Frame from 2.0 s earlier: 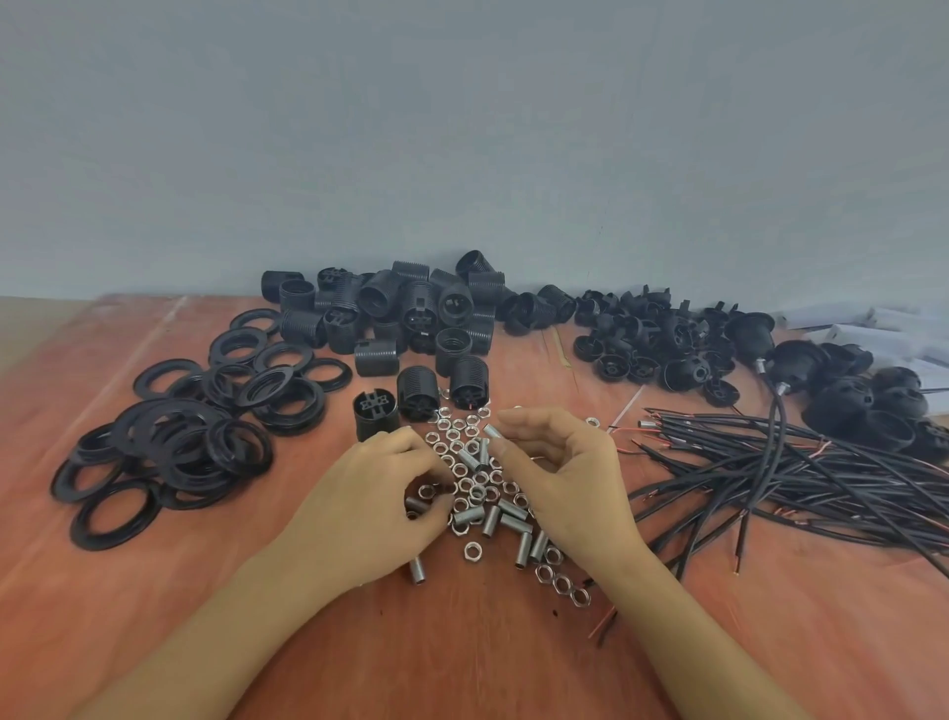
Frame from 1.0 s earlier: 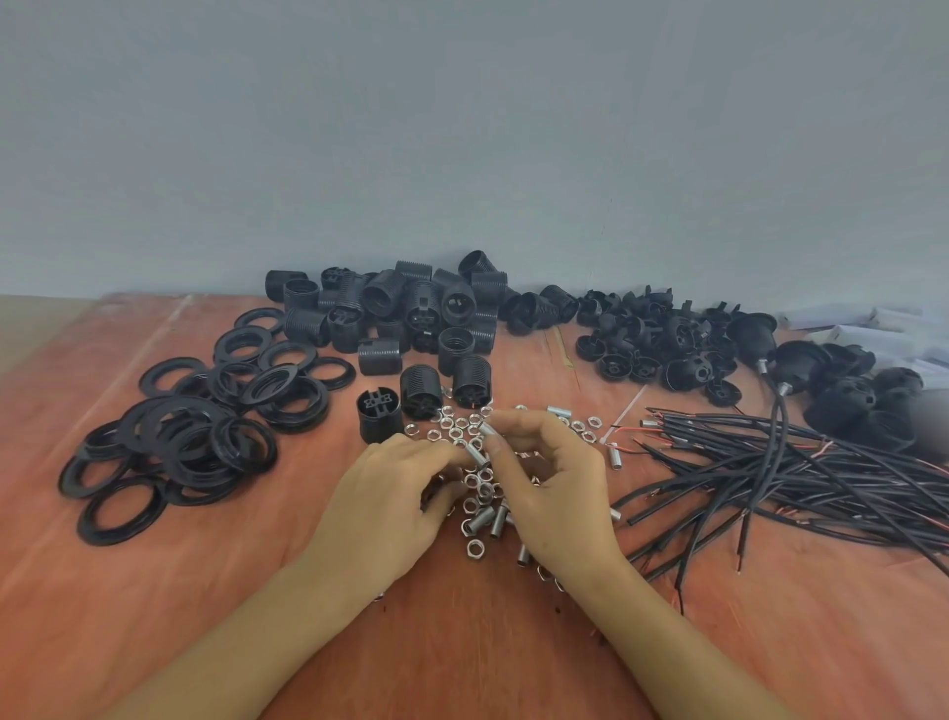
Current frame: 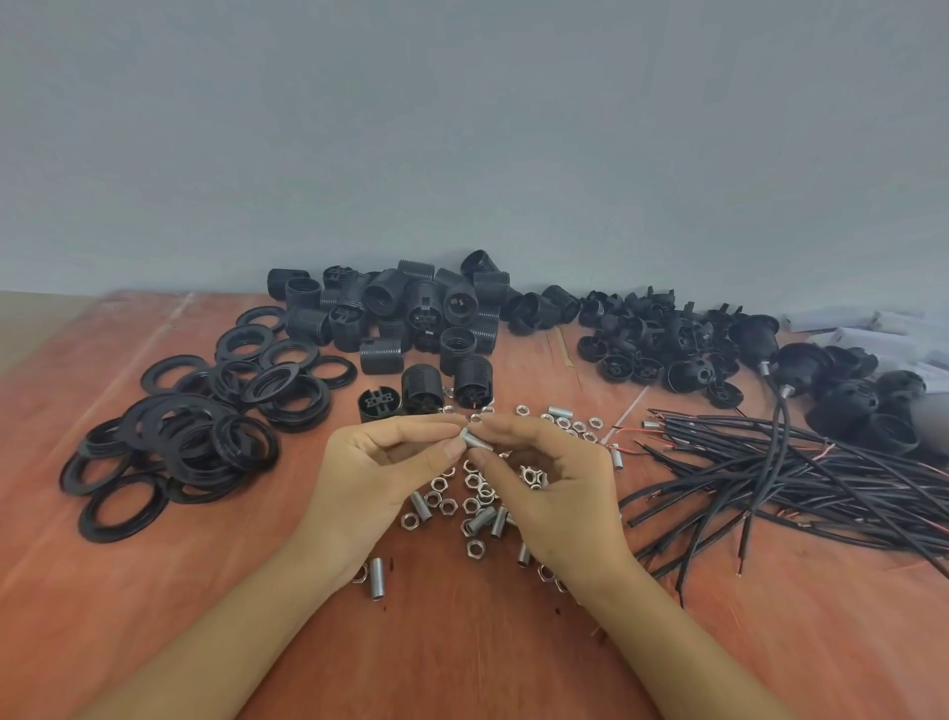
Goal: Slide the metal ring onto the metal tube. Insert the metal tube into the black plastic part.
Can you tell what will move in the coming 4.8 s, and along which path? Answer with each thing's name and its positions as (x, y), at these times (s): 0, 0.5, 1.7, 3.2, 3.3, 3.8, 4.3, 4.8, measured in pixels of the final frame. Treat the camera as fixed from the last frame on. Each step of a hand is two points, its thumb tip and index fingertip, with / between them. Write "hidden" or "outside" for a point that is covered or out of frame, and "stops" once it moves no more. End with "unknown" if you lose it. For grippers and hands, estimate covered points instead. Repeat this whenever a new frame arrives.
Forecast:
threaded metal tube: (476, 441) (475, 443) (469, 445) (478, 462) (479, 461) (483, 464) (464, 446) (469, 450)
metal ring nut: (464, 435) (460, 443) (465, 445) (471, 459) (472, 458) (474, 460) (454, 439) (457, 441)
left hand: (461, 449)/(463, 426) (463, 454)/(471, 424) (466, 460)/(470, 431) (470, 467)/(480, 442) (473, 463)/(480, 437) (473, 473)/(479, 447) (455, 442)/(461, 431) (466, 465)/(454, 434)
right hand: (472, 450)/(477, 413) (477, 448)/(496, 409) (481, 425)/(475, 461) (489, 426)/(495, 495) (485, 423)/(489, 489) (490, 426)/(488, 483) (599, 390)/(620, 361) (595, 399)/(597, 384)

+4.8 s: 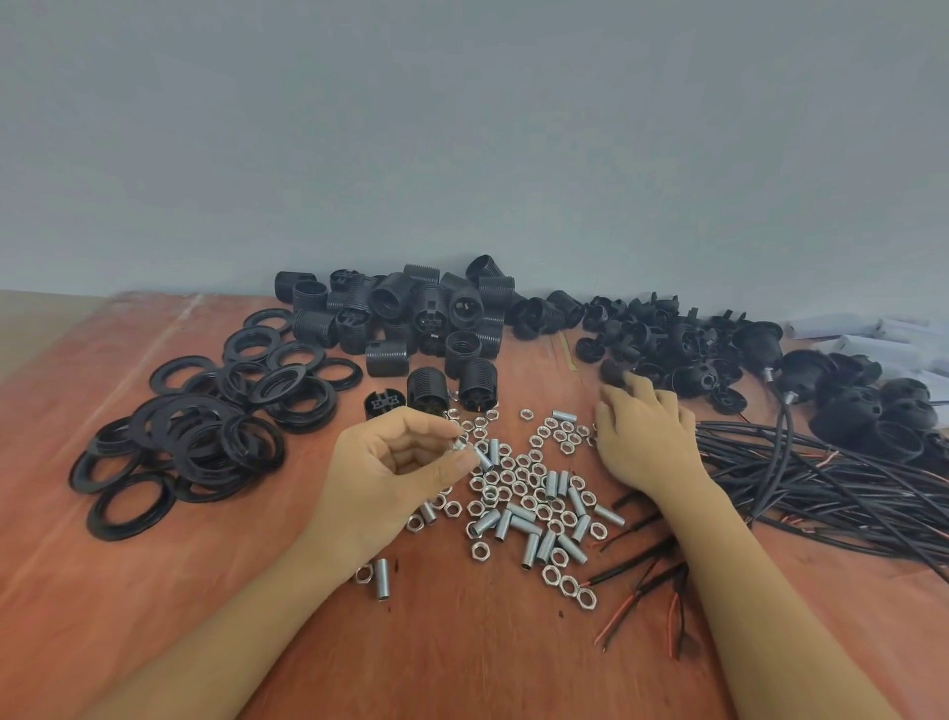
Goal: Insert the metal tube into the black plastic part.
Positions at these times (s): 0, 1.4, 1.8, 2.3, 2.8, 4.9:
threaded metal tube: (474, 453) (470, 453) (479, 465) (482, 466) (459, 439) (458, 437)
metal ring nut: (463, 444) (475, 453) (483, 465) (486, 466) (465, 439) (464, 437)
black plastic pronged cap: (614, 373) (493, 448) (503, 465) (509, 465) (488, 436) (480, 435)
left hand: (472, 468)/(460, 437) (466, 458)/(471, 444) (475, 470)/(480, 453) (472, 466)/(474, 456) (451, 438)/(461, 429) (455, 445)/(455, 433)
right hand: (599, 404)/(601, 389) (496, 478)/(499, 417) (512, 421)/(498, 462) (525, 406)/(500, 471) (488, 462)/(492, 405) (506, 428)/(503, 404)

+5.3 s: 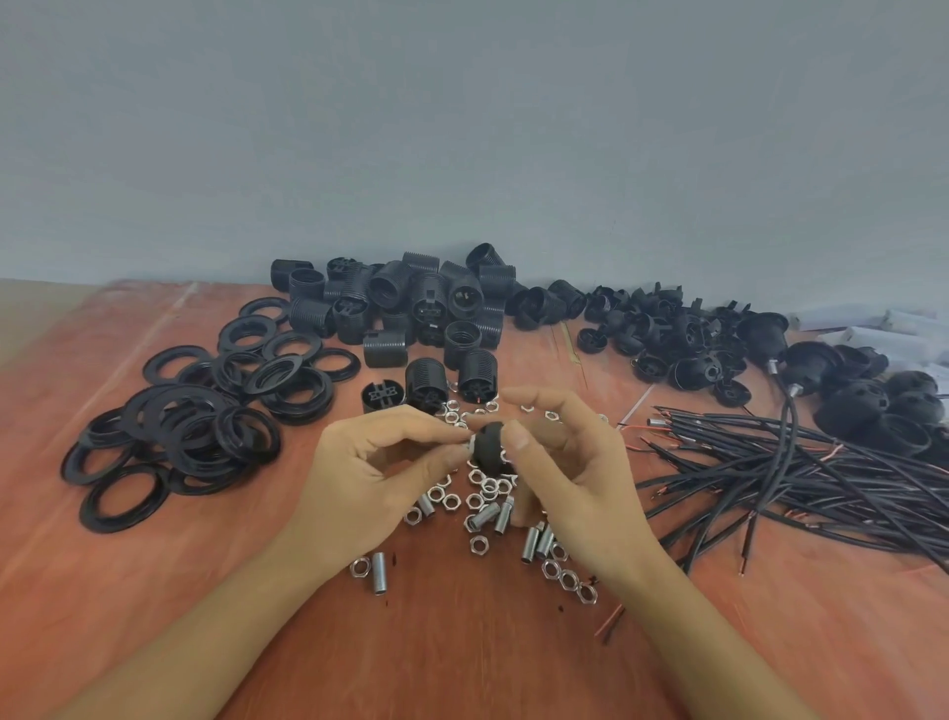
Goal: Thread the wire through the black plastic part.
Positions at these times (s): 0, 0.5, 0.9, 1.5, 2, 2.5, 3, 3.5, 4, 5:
threaded metal tube: (467, 447) (474, 453) (422, 406) (437, 407) (442, 421) (442, 422) (441, 432) (459, 451) (459, 461) (464, 495)
metal ring nut: (472, 447) (479, 453) (426, 402) (440, 404) (450, 418) (451, 421) (453, 432) (465, 453) (464, 461) (470, 493)
black plastic pronged cap: (491, 448) (498, 453) (438, 385) (449, 390) (469, 411) (471, 418) (472, 432) (482, 456) (483, 459) (487, 483)
black two-core wire: hidden hidden (783, 451) (763, 433) (547, 436) (546, 451) (542, 457) (542, 464) (526, 448) (453, 524)
left hand: (464, 452)/(472, 436) (480, 454)/(477, 442) (420, 405)/(444, 378) (435, 421)/(456, 393) (448, 433)/(465, 408) (447, 432)/(466, 408) (445, 440)/(462, 421) (459, 456)/(477, 434) (456, 468)/(479, 453) unknown
right hand: (498, 433)/(499, 400) (560, 382)/(539, 459) (670, 423)/(662, 410) (662, 367)/(652, 348) (514, 424)/(503, 397) (505, 440)/(497, 423) (506, 446)/(492, 429) (510, 455)/(493, 449) (538, 437)/(514, 423) unknown

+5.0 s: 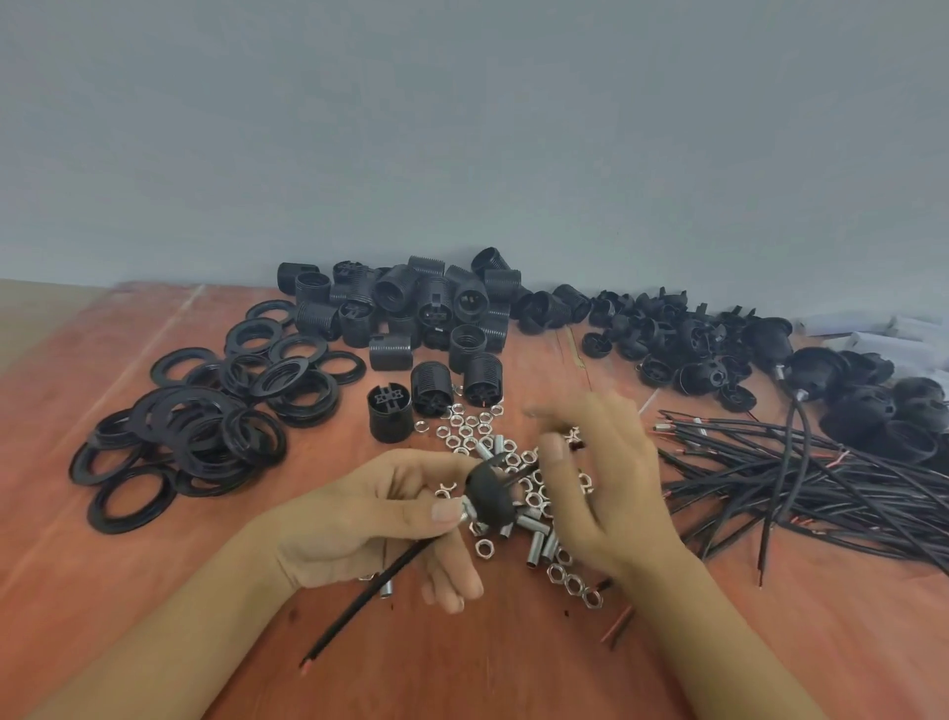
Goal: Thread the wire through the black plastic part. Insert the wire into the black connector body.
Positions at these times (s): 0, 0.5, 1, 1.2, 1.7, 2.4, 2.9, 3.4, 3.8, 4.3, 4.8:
threaded metal tube: (470, 499) (473, 516) (490, 502) (491, 486) hidden hidden hidden hidden hidden hidden hidden
metal ring nut: (476, 497) (479, 513) (495, 499) (494, 483) hidden hidden hidden hidden hidden hidden hidden
black plastic pronged cap: (493, 486) (495, 498) (507, 480) (503, 463) (495, 450) (430, 471) (413, 457) (396, 446) (375, 434) (382, 440) (382, 447)
black two-core wire: (459, 527) (421, 567) (409, 610) (391, 615) (440, 488) (154, 648) (164, 636) (83, 695) (400, 408) (409, 411) (412, 414)
black cylindrical connector body: (482, 380) (482, 380) (482, 380) (482, 380) (482, 380) (482, 380) (482, 380) (482, 380) (482, 374) (517, 391) (498, 412)

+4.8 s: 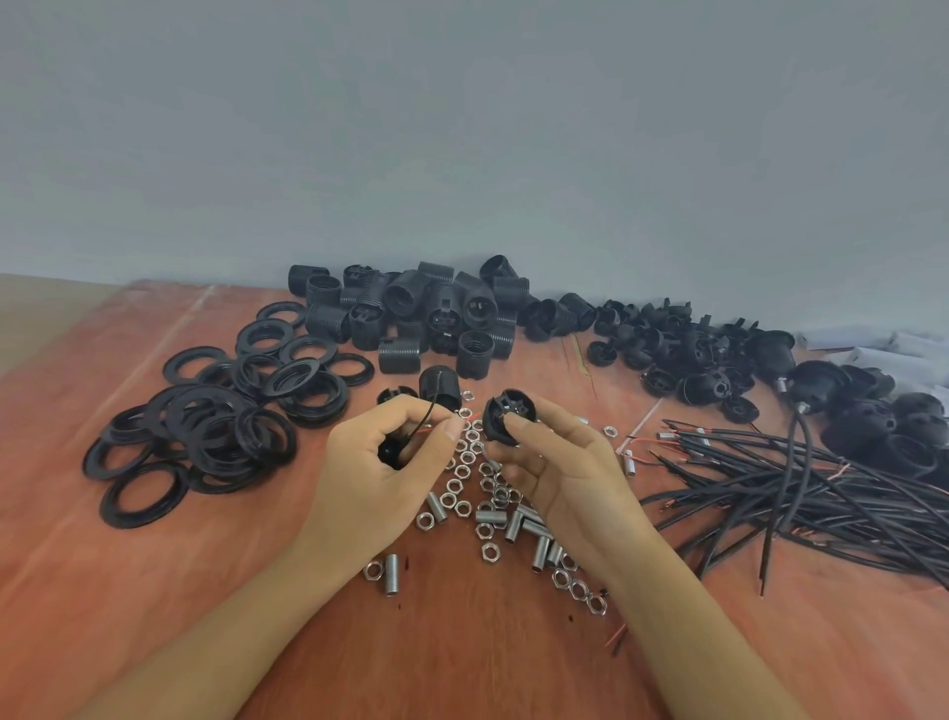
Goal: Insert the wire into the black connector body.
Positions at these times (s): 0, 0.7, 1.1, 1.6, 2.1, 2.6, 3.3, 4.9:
black plastic pronged cap: (394, 448) (393, 449) (394, 451) (399, 451) (415, 462) (403, 449) (408, 450) (402, 455)
black two-core wire: (424, 417) (423, 419) (425, 417) (425, 419) (440, 427) (428, 415) (169, 626) (428, 420)
black cylindrical connector body: (509, 417) (517, 417) (522, 415) (489, 427) (484, 424) (491, 415) (487, 435) (638, 379)
black cylindrical connector body: (473, 355) (473, 355) (473, 355) (473, 355) (473, 355) (473, 355) (473, 355) (527, 361)
left hand: (460, 419)/(461, 432) (455, 421)/(460, 430) (459, 421)/(461, 433) (464, 426)/(459, 427) (450, 414)/(438, 419) (445, 414)/(441, 436) (460, 431)/(427, 469) (460, 427)/(459, 433)
right hand: (505, 427)/(491, 401) (506, 423)/(505, 381) (524, 407)/(493, 406) (502, 419)/(493, 380) (490, 416)/(488, 384) (473, 432)/(499, 382) (464, 436)/(482, 381) (536, 340)/(534, 349)

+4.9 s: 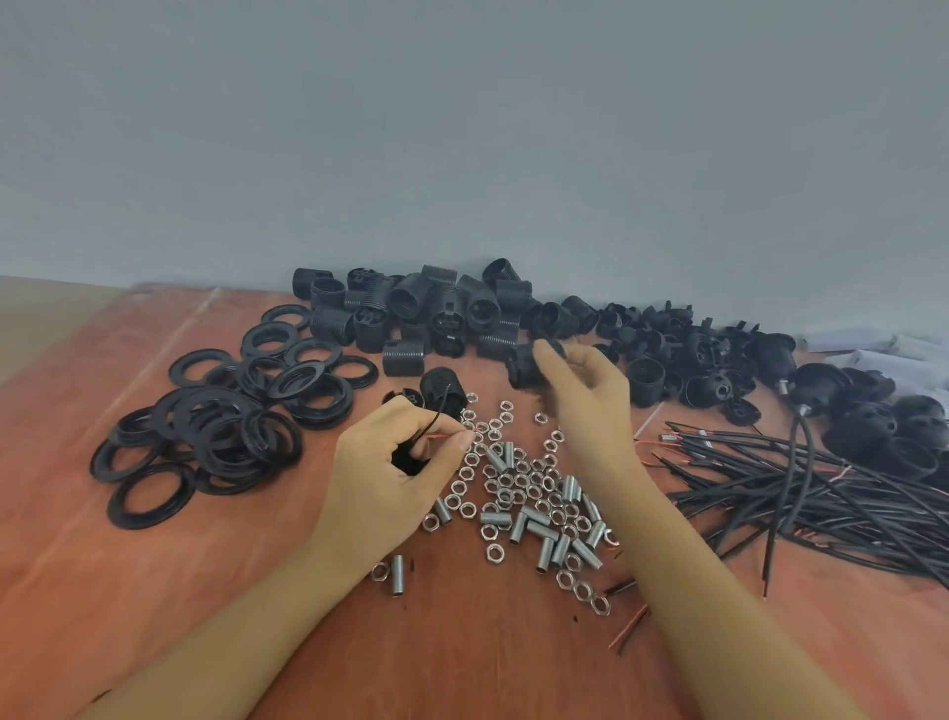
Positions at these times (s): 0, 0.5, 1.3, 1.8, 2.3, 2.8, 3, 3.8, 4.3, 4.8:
black plastic pronged cap: (408, 457) (415, 466) (426, 480) (422, 476) (412, 461) (418, 472) (419, 474) (411, 461) stops
black two-core wire: (433, 422) (366, 481) (207, 623) (191, 631) (176, 632) (162, 651) (154, 656) (171, 641) (166, 643) (147, 653)
black cylindrical connector body: (531, 364) (522, 393) (506, 447) (511, 445) (518, 433) (512, 435) (511, 438) (511, 444) stops

